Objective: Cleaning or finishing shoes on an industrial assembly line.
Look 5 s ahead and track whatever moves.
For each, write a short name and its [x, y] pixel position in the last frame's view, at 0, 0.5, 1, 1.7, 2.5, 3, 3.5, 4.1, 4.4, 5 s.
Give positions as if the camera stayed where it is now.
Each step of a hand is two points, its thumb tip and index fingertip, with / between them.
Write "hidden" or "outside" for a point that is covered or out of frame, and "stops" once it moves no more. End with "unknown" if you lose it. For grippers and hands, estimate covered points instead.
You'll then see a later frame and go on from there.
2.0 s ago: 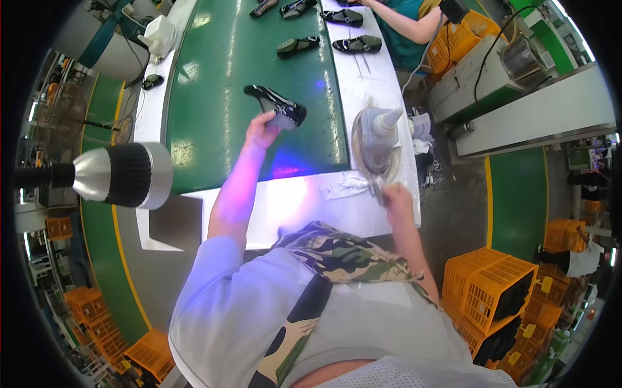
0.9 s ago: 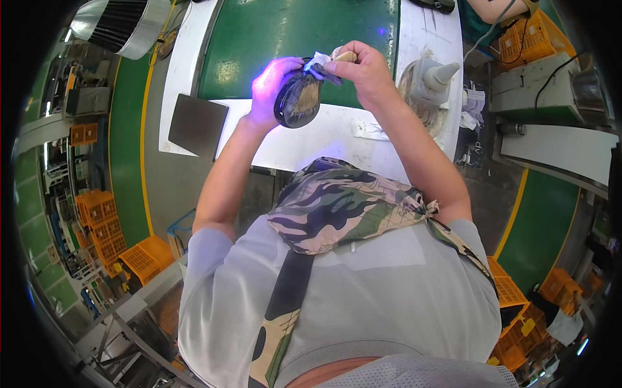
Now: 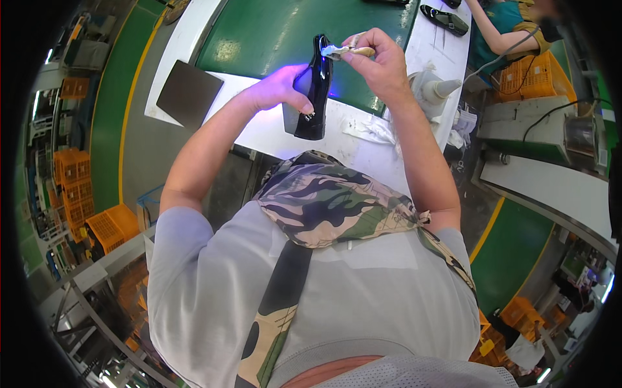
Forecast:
glossy black wedge shoe: [311, 89] [297, 96] [281, 112] [217, 156] [174, 292] [239, 355] hidden hidden hidden hidden
small wooden-handled brush wrapped in cloth: [342, 51] [324, 94] [331, 106] [269, 136] [222, 187] [232, 182] [273, 164] [428, 146] [420, 121] [415, 123]
left hand: [310, 112]/[323, 84] [296, 102]/[306, 86] [273, 114]/[281, 97] [243, 160]/[223, 148] [174, 290]/[172, 290] [220, 349]/[225, 351] [183, 238]/[174, 239] [254, 192]/[245, 183] [243, 214]/[237, 213] [268, 185]/[257, 175]
right hand: [347, 55]/[359, 52] [327, 96]/[339, 90] [332, 107]/[340, 102] [266, 132]/[273, 124] [217, 185]/[218, 179] [229, 179]/[231, 174] [274, 161]/[279, 158] [428, 148]/[432, 149] [421, 125]/[425, 124] [418, 126]/[421, 126]

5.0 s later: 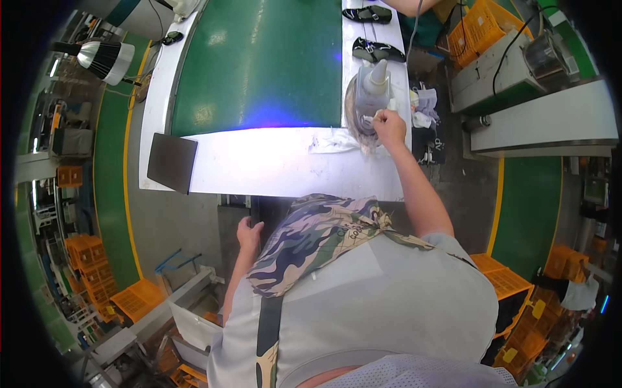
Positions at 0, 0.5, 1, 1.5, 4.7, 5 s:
small wooden-handled brush wrapped in cloth: [372, 119] [381, 120] [376, 126] [360, 130] [349, 129] [350, 130]
left hand: [261, 223]/[250, 218] [293, 197]/[284, 182] [280, 188]/[275, 184] [270, 181]/[266, 183] stops
right hand: [376, 121]/[378, 120] [382, 124]/[387, 123] [376, 128]/[382, 129] [361, 132]/[366, 133] [352, 130]/[356, 130] [351, 131]/[355, 130]

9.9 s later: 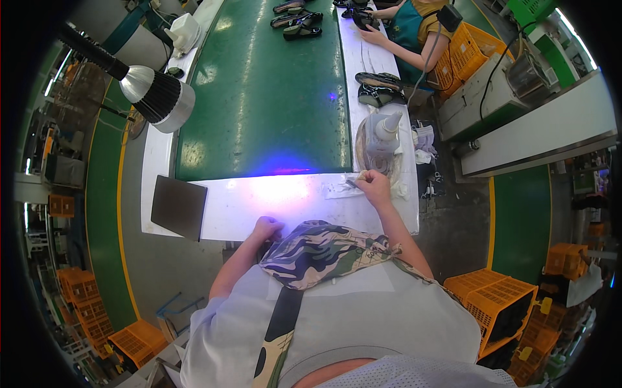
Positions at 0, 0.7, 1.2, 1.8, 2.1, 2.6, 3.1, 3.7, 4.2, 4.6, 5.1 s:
small wooden-handled brush wrapped in cloth: [354, 180] [354, 181] [353, 181] [352, 181] [352, 183] [352, 183] [369, 176] [385, 165] [379, 165] stops
right hand: [358, 182]/[361, 180] [356, 182]/[361, 180] [356, 182]/[360, 180] [355, 182]/[360, 181] [354, 183]/[359, 182] [354, 184]/[360, 182] [370, 178]/[375, 177] [388, 166]/[391, 165] [381, 167]/[383, 166] stops

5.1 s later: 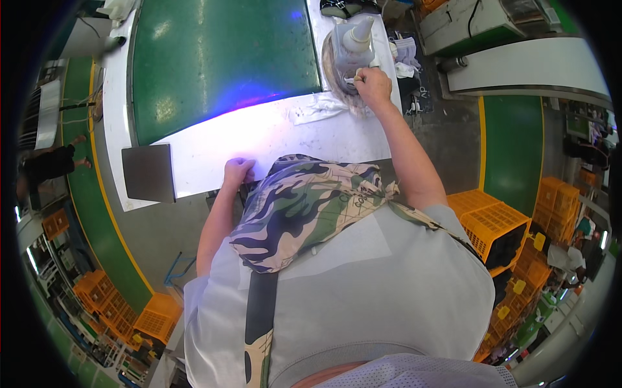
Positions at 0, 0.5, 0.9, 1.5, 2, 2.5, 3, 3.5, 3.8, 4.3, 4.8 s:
small wooden-handled brush wrapped in cloth: [353, 80] [355, 81] [353, 80] [354, 78] [355, 78] [355, 80] [355, 73] [355, 78] [357, 90] [378, 77] [374, 76]
right hand: [358, 79]/[360, 79] [359, 79]/[362, 79] [360, 78]/[361, 76] [360, 78]/[363, 72] [360, 79]/[363, 73] [358, 78]/[360, 75] [359, 74]/[363, 73] [360, 83]/[362, 79] [361, 93]/[364, 91] [373, 84]/[380, 85] [374, 85]/[380, 83]

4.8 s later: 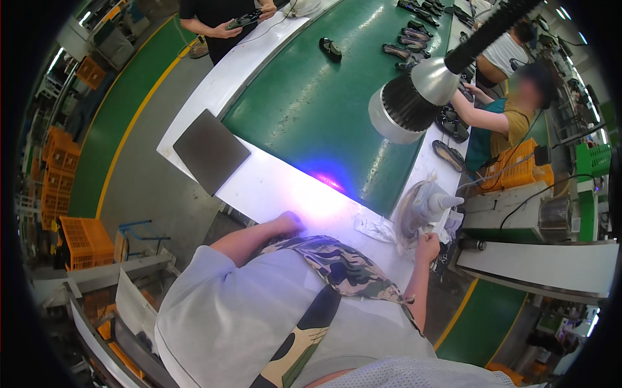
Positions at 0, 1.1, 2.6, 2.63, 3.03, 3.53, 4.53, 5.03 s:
small wooden-handled brush wrapped in cloth: [426, 231] [417, 212] [418, 227] [417, 227] [414, 225] [410, 226] stops
left hand: [305, 228]/[298, 232] [304, 226]/[299, 230] [283, 208]/[265, 197] stops
right hand: [422, 237]/[426, 237] [422, 214]/[422, 216] [423, 229]/[424, 231] [423, 229]/[424, 231] [420, 227]/[421, 230] [415, 228]/[416, 230] stops

